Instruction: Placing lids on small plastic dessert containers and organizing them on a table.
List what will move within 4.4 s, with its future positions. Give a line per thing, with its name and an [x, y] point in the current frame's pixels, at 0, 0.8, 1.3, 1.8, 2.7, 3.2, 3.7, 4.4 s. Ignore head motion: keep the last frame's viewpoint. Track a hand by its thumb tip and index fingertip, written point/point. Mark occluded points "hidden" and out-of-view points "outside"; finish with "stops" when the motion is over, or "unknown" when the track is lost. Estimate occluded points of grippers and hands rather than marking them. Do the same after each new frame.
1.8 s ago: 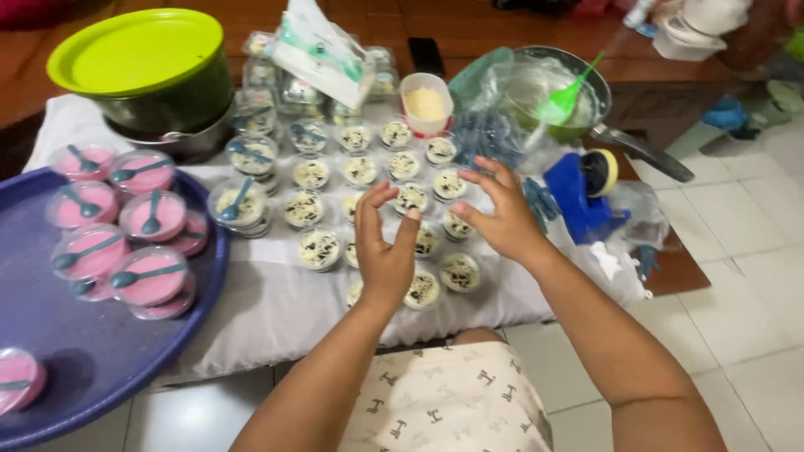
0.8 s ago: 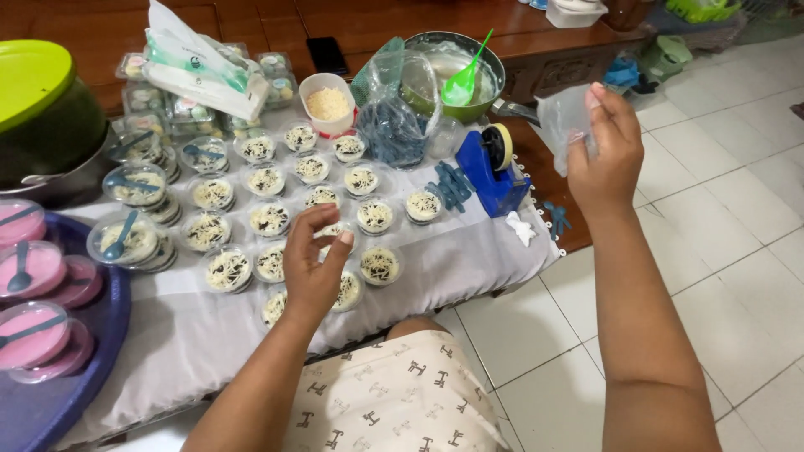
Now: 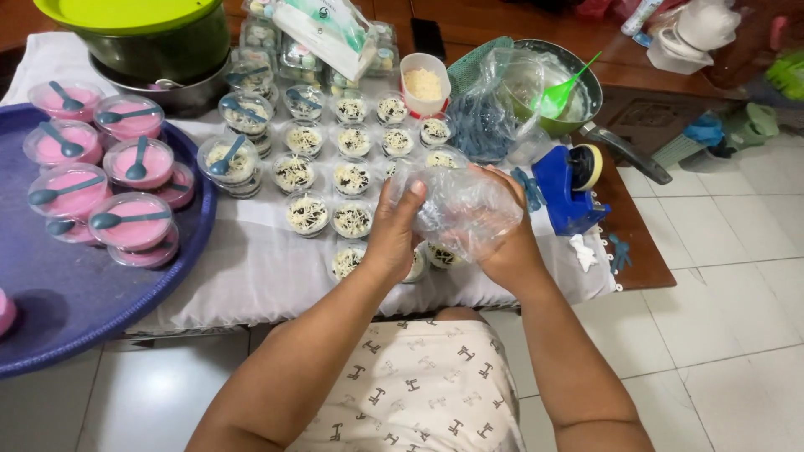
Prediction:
clear plastic bag: [455, 208] [451, 197] [452, 201] [656, 204] [620, 201] stops
cheese-topped dessert cup: [305, 141] [305, 141] [305, 141] [305, 141] [305, 141] hidden hidden [453, 203]
clear round lid: hidden [498, 205] [502, 244] [506, 243] [506, 243] [506, 243] [506, 243] [496, 252]
left hand: [419, 186]/[412, 173] [414, 184]/[387, 172] [424, 189]/[400, 177] [470, 222]/[452, 188] [453, 218]/[445, 190] [314, 141]/[303, 119] [311, 146]/[297, 123] [467, 225]/[443, 184]
right hand: [442, 238]/[472, 181] [529, 203]/[534, 209] [523, 241]/[570, 195] [665, 227]/[692, 218] [627, 229]/[633, 200] [536, 252]/[541, 239] [530, 261]/[535, 249] [486, 265]/[489, 254]

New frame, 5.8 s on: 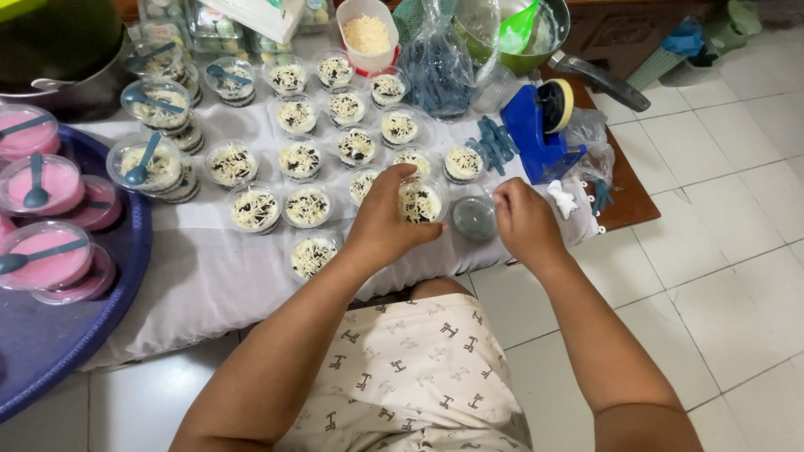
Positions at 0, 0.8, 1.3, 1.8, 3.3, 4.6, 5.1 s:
cheese-topped dessert cup: [418, 203] [448, 225] [463, 205] [458, 227] [433, 201] [438, 197] [431, 193]
clear round lid: [475, 217] [449, 220] [464, 201] [457, 224] [434, 199] [436, 197] [432, 192]
left hand: [440, 228]/[412, 170] [452, 259]/[440, 170] [462, 235]/[452, 174] [449, 210]/[445, 201] [424, 200]/[417, 180] [427, 193]/[422, 175] [422, 198]/[418, 171]
right hand: [499, 200]/[498, 197] [461, 221]/[459, 206] [497, 183]/[470, 185] [484, 200]/[463, 194] [502, 158]/[507, 156] [497, 139]/[496, 132] [499, 137]/[500, 136]

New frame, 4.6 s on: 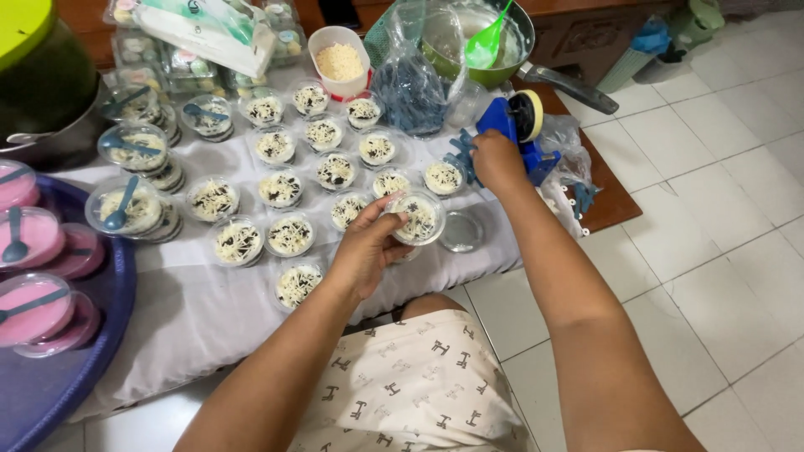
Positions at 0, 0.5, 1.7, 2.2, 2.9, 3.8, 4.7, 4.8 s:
cheese-topped dessert cup: [415, 220] [403, 217] [397, 233] [395, 233] [394, 228] [412, 228] stops
clear round lid: [416, 217] [403, 214] [397, 231] [394, 229] [395, 224] [412, 225] stops
small blue plastic spoon: hidden hidden hidden hidden [499, 185] [489, 212] stops
right hand: [474, 153]/[473, 146] [477, 150]/[478, 149] [436, 200]/[443, 192] [439, 202]/[445, 193] [517, 188]/[520, 184] [542, 148]/[550, 148] [549, 179]/[551, 180] [548, 179]/[550, 181]

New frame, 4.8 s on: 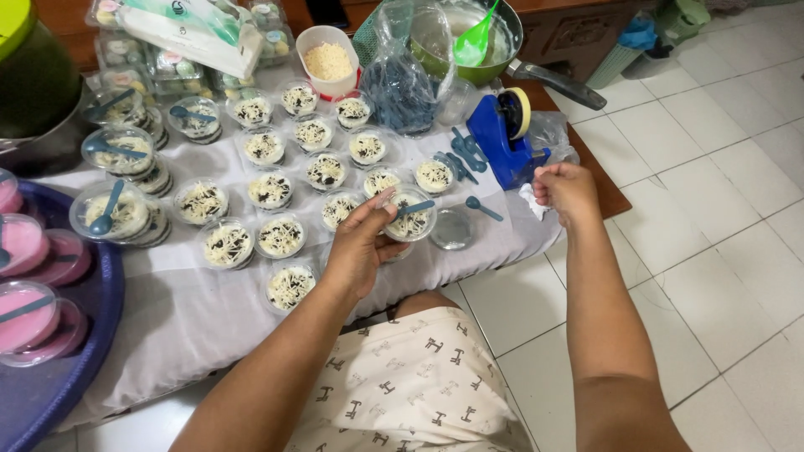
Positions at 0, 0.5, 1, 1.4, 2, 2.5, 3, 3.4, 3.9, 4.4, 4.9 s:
cheese-topped dessert cup: [407, 217] [409, 215] [400, 205] [383, 193] [333, 174] [190, 85] [176, 91] [181, 95] stops
cheese-topped dessert cup: [200, 203] [200, 203] [200, 203] [200, 203] [200, 203] [200, 203] [200, 203] [191, 193] [181, 139] [352, 187] [367, 199]
clear round lid: [407, 213] [409, 213] [400, 201] [383, 189] [333, 170] [188, 79] [173, 84] [179, 89] stops
small blue plastic spoon: [415, 207] [415, 207] [406, 204] [380, 197] [270, 131] [186, 81] [169, 81] [177, 86] stops
left hand: [396, 207]/[392, 189] [395, 209]/[391, 189] [393, 209]/[379, 187] [389, 203]/[365, 174] [329, 173]/[311, 155] [57, 204]/[41, 179] outside outside [82, 193]/[57, 174] [305, 159]/[345, 158] [327, 170]/[361, 175]
right hand: [539, 171]/[541, 173] [548, 181]/[544, 182] [419, 200]/[420, 207] [395, 189]/[408, 191] [343, 214]/[321, 152] [182, 108]/[186, 58] [171, 106]/[183, 75] [169, 210]/[195, 164] [164, 166]/[179, 115] [358, 188]/[358, 125] [439, 250]/[439, 239]

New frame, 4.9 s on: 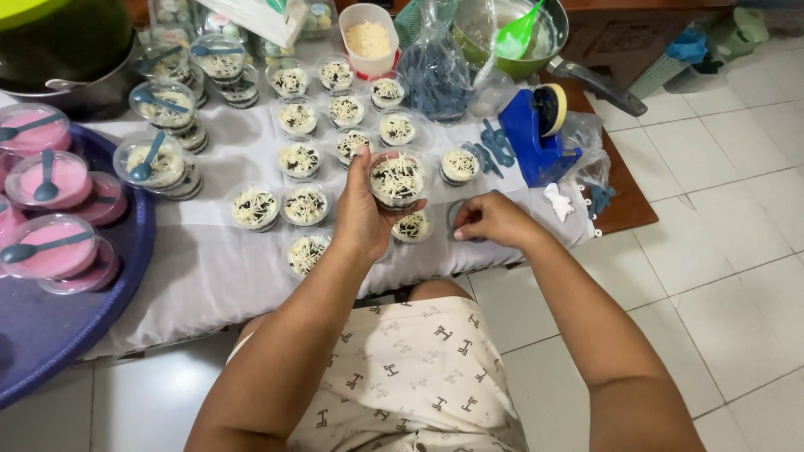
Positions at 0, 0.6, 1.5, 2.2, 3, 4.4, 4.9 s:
cheese-topped dessert cup: [396, 180] [399, 183] [419, 185] [447, 190] [458, 210] [438, 202] [441, 199]
clear round lid: [465, 220] [470, 214] [425, 181] [448, 186] [461, 207] [440, 196] [444, 194]
left hand: [360, 146]/[391, 155] [364, 152]/[393, 160] [424, 182]/[415, 160] [448, 197]/[442, 160] [458, 211]/[445, 187] [425, 178]/[426, 177] [432, 186]/[427, 170]
right hand: [459, 240]/[459, 230] [471, 227]/[471, 225] [457, 187]/[478, 174] [482, 161]/[464, 177] [487, 175]/[467, 179] [465, 180]/[462, 187] [565, 122]/[570, 118]

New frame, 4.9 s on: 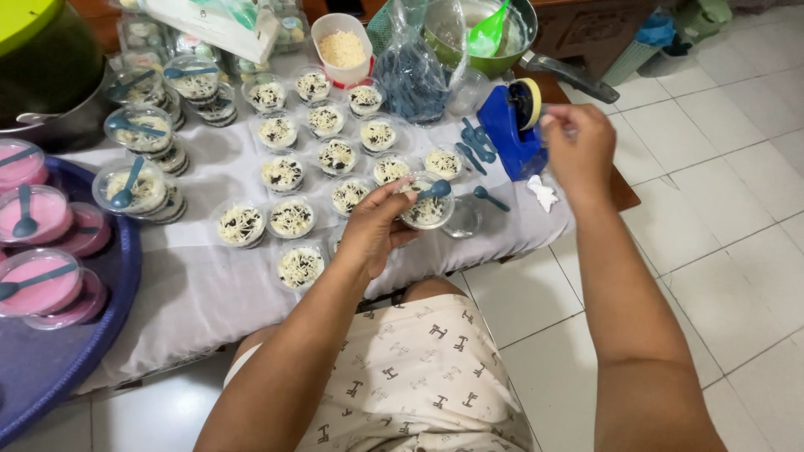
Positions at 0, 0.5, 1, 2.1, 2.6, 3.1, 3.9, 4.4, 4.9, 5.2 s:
cheese-topped dessert cup: [426, 205] [430, 209] [431, 210] [430, 207] [412, 189] [382, 181] [210, 138] [206, 131] [205, 138] [199, 139]
clear round lid: [427, 201] [432, 206] [432, 206] [431, 203] [413, 185] [381, 177] [207, 134] [204, 127] [203, 134] [196, 135]
small blue plastic spoon: [433, 191] [439, 196] [440, 196] [438, 194] [426, 179] [393, 168] [209, 130] [206, 119] [202, 135] [196, 137]
left hand: [415, 194]/[409, 178] [422, 198]/[416, 181] [423, 199]/[417, 182] [421, 199]/[413, 180] [418, 202]/[395, 169] [374, 184]/[358, 167] [269, 178]/[213, 135] [267, 179]/[233, 137] [292, 181]/[256, 141] [295, 183]/[261, 144]
right hand: [542, 122]/[546, 117] [541, 138]/[547, 137] [560, 156]/[564, 158] [552, 169]/[545, 166] [426, 194]/[428, 197] [387, 177]/[419, 167] [215, 127]/[225, 112] [206, 135]/[211, 110] [208, 157]/[210, 124] [205, 157]/[203, 126]

